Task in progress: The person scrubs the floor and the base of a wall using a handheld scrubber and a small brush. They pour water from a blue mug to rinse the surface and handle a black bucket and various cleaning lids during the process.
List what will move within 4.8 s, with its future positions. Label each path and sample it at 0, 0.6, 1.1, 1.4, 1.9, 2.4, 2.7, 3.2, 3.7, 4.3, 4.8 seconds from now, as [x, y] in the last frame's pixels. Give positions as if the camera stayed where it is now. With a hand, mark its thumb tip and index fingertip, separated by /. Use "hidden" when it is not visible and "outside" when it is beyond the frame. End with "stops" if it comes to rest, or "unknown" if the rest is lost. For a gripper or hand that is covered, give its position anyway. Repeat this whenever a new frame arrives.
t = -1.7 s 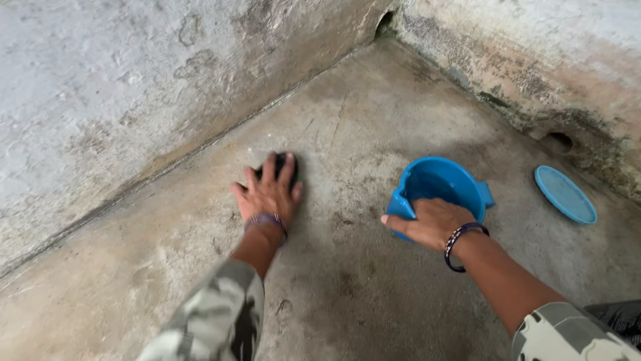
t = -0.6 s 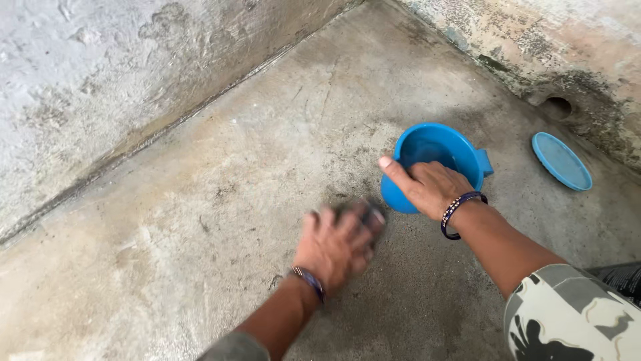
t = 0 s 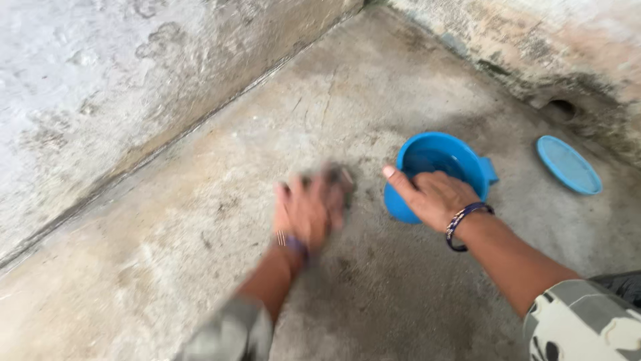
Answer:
black oval scrubber: [330, 188] [279, 173] [306, 226] [256, 200] [253, 177] [207, 168] [197, 168] [203, 198] [54, 223] [45, 281] outside
blue plastic mug: [439, 171] [446, 175] [442, 171] [442, 172] [451, 174] [461, 175] [465, 174] [430, 178] [393, 225] stops
left hand: [328, 224]/[341, 185] [297, 190]/[294, 157] [302, 265]/[323, 219] [254, 238]/[270, 192] [277, 196]/[266, 161] [235, 172]/[194, 146] [226, 177]/[197, 150] [234, 211]/[209, 178] [72, 244]/[74, 202] [82, 302]/[66, 258] [16, 327]/outside
right hand: [387, 170]/[428, 213] [392, 170]/[437, 217] [388, 171]/[433, 212] [390, 171]/[435, 214] [398, 172]/[444, 210] [398, 181]/[451, 218] [408, 197]/[434, 203] [385, 200]/[405, 199] [285, 175]/[288, 178] [211, 267]/[198, 231] [171, 279]/[185, 272]

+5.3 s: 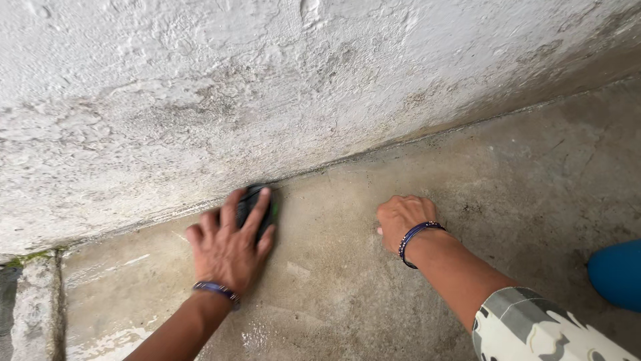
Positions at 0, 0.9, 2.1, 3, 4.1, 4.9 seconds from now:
black oval scrubber: [250, 210] [357, 167] [251, 226] [218, 252] [246, 250] [115, 257]
left hand: [269, 231]/[264, 193] [369, 196]/[370, 157] [260, 252]/[255, 214] [239, 277]/[230, 238] [265, 277]/[258, 235] [144, 265]/[126, 232]
right hand: [383, 230]/[393, 227] [385, 225]/[393, 221] [392, 233]/[389, 230] [380, 240]/[382, 240] [336, 251]/[342, 247] [321, 246]/[319, 244]

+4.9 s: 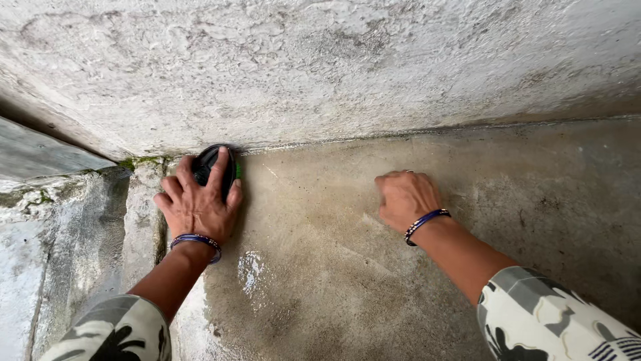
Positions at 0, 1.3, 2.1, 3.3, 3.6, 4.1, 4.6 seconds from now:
black oval scrubber: [212, 169] [507, 196] [599, 254] [451, 160] [557, 208] [495, 175] [495, 175]
left hand: [236, 182]/[222, 149] [514, 229]/[521, 194] [612, 292]/[628, 254] [480, 177]/[465, 144] [562, 242]/[573, 201] outside outside
right hand: [393, 200]/[389, 198] [620, 194]/[579, 183] [615, 181]/[592, 165] [603, 189]/[581, 176] [583, 185]/[574, 175] outside outside

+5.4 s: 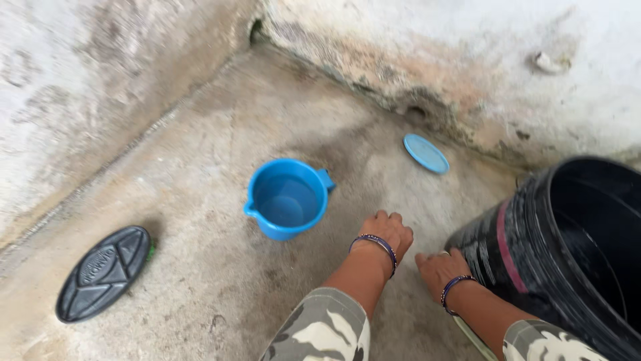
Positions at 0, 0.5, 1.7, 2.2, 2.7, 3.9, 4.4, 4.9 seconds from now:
small pale green handled brush: [471, 336] [320, 144] [143, 171] [114, 193] [144, 173] [131, 190] [87, 229] [103, 213]
left hand: [395, 245]/[398, 235] [287, 159]/[293, 129] [113, 256]/[118, 252] [82, 252]/[91, 247] [39, 277]/[55, 272] [62, 263]/[81, 258] [43, 281]/[63, 273] [1, 324]/[24, 314]
right hand: [435, 279]/[424, 258] [330, 149]/[314, 128] [141, 184]/[154, 184] [114, 207]/[123, 214] [141, 186]/[154, 194] [131, 201]/[146, 204] [72, 241]/[82, 251] [98, 227]/[114, 231]

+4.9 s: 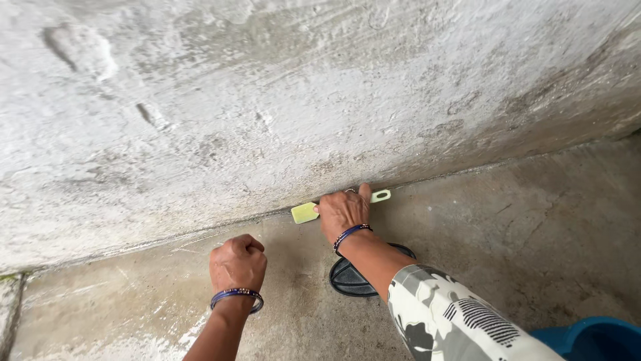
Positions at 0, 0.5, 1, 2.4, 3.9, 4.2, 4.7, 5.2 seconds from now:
blue plastic mug: [593, 341] [593, 341] [593, 341] [593, 341] [547, 335] [540, 338] [515, 295] [215, 282]
small pale green handled brush: [338, 205] [340, 214] [246, 231] [262, 232] [378, 244] stops
left hand: [249, 249]/[260, 249] [240, 263]/[248, 260] [209, 257]/[220, 259] [218, 253]/[228, 254] [437, 257]/[441, 249] [467, 303]/[477, 287] [412, 248]/[409, 249] [174, 258]/[181, 259]
right hand: [324, 209]/[331, 217] [340, 221]/[350, 215] [258, 235]/[264, 240] [250, 235]/[270, 242] [532, 282]/[544, 288] [524, 343]/[523, 346] [489, 323]/[505, 315] [237, 303]/[239, 301]

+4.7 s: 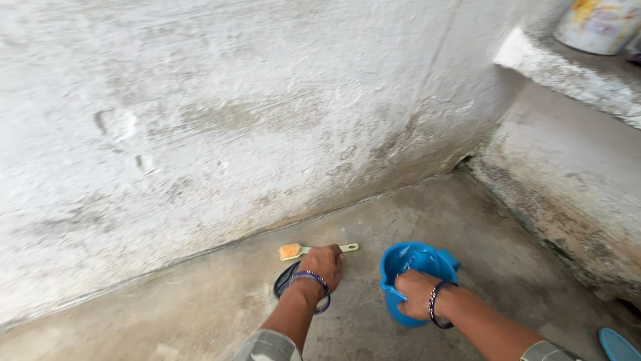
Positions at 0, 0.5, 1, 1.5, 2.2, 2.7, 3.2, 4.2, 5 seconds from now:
blue plastic mug: [418, 280] [184, 294] outside outside [259, 295] [374, 222] [399, 221] [399, 221] hidden
small pale green handled brush: [312, 250] [312, 250] [312, 250] [312, 250] [312, 250] [312, 250] [312, 250] [103, 305] outside
left hand: [342, 254]/[341, 257] [128, 291]/[134, 294] outside outside [196, 294]/[205, 291] [288, 284]/[279, 283] [246, 282]/[249, 276] outside/[16, 315] outside
right hand: [403, 305]/[413, 297] [201, 312]/[201, 312] outside outside [240, 305]/[245, 284] [359, 226]/[362, 220] [344, 199]/[343, 203] [123, 306]/[126, 293] [8, 344]/outside

